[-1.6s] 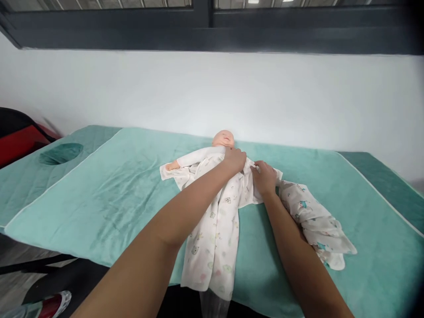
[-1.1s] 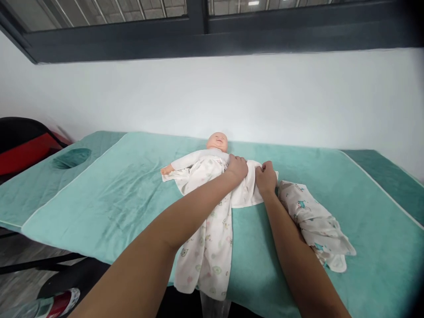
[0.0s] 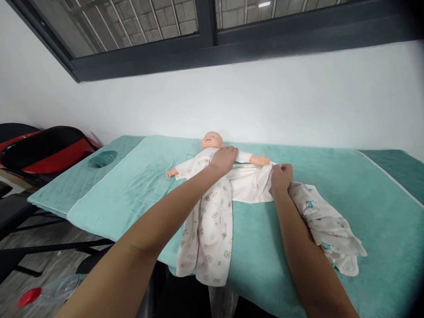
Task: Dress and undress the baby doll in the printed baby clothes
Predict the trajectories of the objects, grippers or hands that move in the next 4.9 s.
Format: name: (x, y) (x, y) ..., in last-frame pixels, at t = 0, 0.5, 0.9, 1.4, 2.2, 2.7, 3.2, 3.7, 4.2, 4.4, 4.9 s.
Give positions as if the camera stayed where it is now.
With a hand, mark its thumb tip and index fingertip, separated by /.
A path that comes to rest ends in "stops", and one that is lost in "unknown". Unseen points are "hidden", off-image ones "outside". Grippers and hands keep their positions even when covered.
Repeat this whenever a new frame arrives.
white baby pants with pastel print: (208, 225) (208, 225) (198, 221) (196, 223) (193, 230) (197, 233) (201, 240) (198, 252) (200, 256) (200, 255) (201, 231)
left hand: (230, 158)/(235, 155) (221, 167)/(222, 153) (195, 170)/(197, 165) (196, 172)/(194, 180) (197, 180)/(198, 168) (194, 186)/(199, 178) (197, 199)/(194, 199) (193, 222)/(191, 212) (190, 222)/(189, 221) (192, 247)/(191, 220) (190, 222)/(188, 219)
right hand: (277, 167)/(279, 168) (250, 170)/(250, 163) (218, 171)/(222, 160) (218, 172)/(226, 178) (215, 195)/(221, 183) (226, 185)/(234, 193) (223, 207)/(229, 205) (217, 221)/(225, 215) (223, 222)/(230, 227) (212, 245)/(219, 229) (225, 221)/(222, 221)

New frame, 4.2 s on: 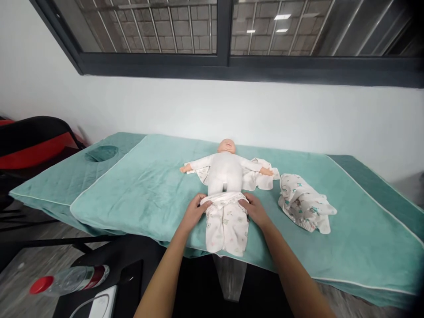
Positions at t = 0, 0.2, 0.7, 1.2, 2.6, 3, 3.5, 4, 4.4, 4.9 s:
white baby pants with pastel print: (226, 223) (224, 225) (222, 210) (224, 215) hidden hidden hidden (235, 240) (230, 231) (207, 212)
left hand: (210, 203)/(207, 204) (213, 222)/(208, 202) (208, 205)/(207, 202) (219, 232)/(215, 199) (217, 154)/(173, 122) unknown
right hand: (239, 201)/(243, 206) (232, 217)/(235, 207) (237, 202)/(235, 201) (230, 231)/(233, 206) unknown

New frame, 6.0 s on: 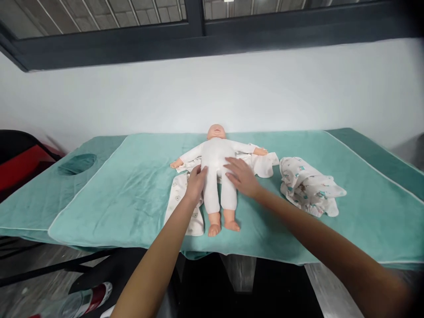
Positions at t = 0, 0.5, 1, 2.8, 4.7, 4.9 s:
baby doll: (217, 159) (215, 156) (164, 150) (150, 156) stops
white baby shirt with pastel print: (257, 163) (257, 163) (257, 163) (229, 182) (127, 288) (127, 288)
white baby pants with pastel print: (184, 205) (184, 205) (184, 205) (238, 216) (124, 293) (124, 293)
left hand: (207, 166)/(205, 164) (207, 163)/(208, 160) (150, 154)/(158, 153) (223, 172)/(224, 152) (185, 280)/(180, 267) (202, 265)/(201, 253)
right hand: (227, 173)/(222, 165) (214, 138)/(222, 142) (164, 127)/(179, 128) (232, 197)/(226, 187) (256, 183)/(253, 187) (261, 185)/(257, 187)

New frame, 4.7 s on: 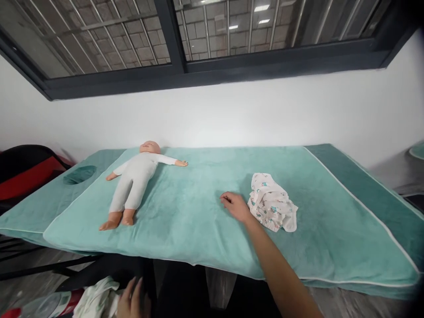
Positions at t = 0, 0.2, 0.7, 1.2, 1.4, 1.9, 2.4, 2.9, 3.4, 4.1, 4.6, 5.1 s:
white baby shirt with teal print: (272, 201) (272, 201) (263, 199) (258, 196) (254, 195) (204, 209) (215, 212) (159, 212) (95, 234) (184, 240) (183, 241) (153, 205)
white baby pants with teal print: (273, 206) (273, 206) (275, 201) (276, 202) (273, 197) (255, 178) (298, 207) stops
left hand: (151, 289)/(149, 275) (166, 274)/(167, 262) (197, 275)/(205, 269) (195, 273)/(202, 267) (199, 271)/(206, 266) (202, 244)/(195, 225) (195, 202)/(203, 199) (141, 205)/(141, 202) (103, 201)/(96, 193) (202, 226)/(210, 219) (178, 203)/(185, 203) (122, 187)/(126, 181)
right hand: (222, 198)/(220, 202) (226, 200)/(223, 202) (274, 210)/(275, 207) (257, 206)/(258, 198) (269, 195)/(273, 189) (259, 166)/(258, 160) (307, 199)/(313, 201) (203, 193)/(198, 194) (183, 186)/(180, 187) outside (191, 204)/(189, 199) (217, 186)/(219, 184)

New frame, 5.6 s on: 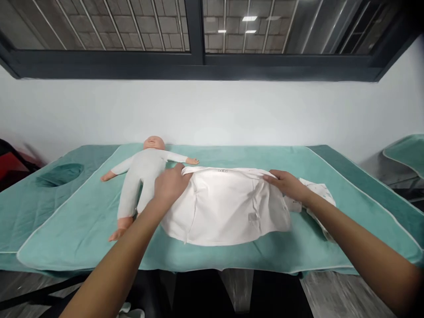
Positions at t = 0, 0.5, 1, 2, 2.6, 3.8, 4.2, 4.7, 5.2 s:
baby doll: (146, 170) (146, 170) (146, 170) (146, 170) (146, 170) (145, 171) (148, 171) (232, 184) (233, 187)
white baby shirt with teal print: (224, 205) (225, 195) (223, 194) (225, 189) (225, 192) (206, 198) stops
left hand: (190, 172)/(183, 173) (200, 169)/(196, 164) (218, 184)/(217, 176) (199, 210)/(202, 212) (195, 211)/(200, 210) (128, 183)/(136, 181) (132, 185)/(142, 182) (224, 204)/(219, 189) (192, 174)/(191, 172)
right hand: (265, 176)/(273, 185) (248, 168)/(252, 169) (224, 189)/(224, 176) (255, 205)/(254, 206) (253, 206)/(259, 213) (151, 151)/(157, 154) (154, 144)/(155, 150) (226, 155)/(224, 157) (217, 165)/(219, 160)

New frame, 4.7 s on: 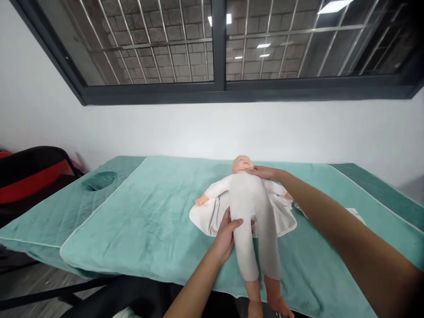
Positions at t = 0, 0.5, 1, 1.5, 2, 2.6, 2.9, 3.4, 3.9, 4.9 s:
baby doll: (249, 200) (250, 204) (250, 200) (253, 202) (249, 200) (248, 201) (244, 201) (241, 204) (241, 204) (227, 201)
white baby shirt with teal print: (222, 212) (222, 212) (219, 212) (219, 207) (222, 207) (226, 207) (227, 201) (236, 203) (231, 198) (258, 212)
left hand: (242, 221)/(236, 204) (210, 187)/(209, 185) (208, 181)/(203, 183) (202, 179)/(195, 182) (221, 186)/(218, 187) (228, 178)/(227, 180) (234, 170)/(234, 173) (254, 185)/(252, 183) (232, 220)/(226, 218) (253, 180)/(255, 176)
right hand: (244, 171)/(242, 172) (235, 180)/(236, 174) (214, 189)/(216, 185) (217, 188)/(220, 188) (229, 180)/(228, 183) (262, 194)/(261, 194) (255, 195)/(254, 192) (250, 196)/(245, 192) (251, 196)/(245, 192) (267, 194)/(269, 196)

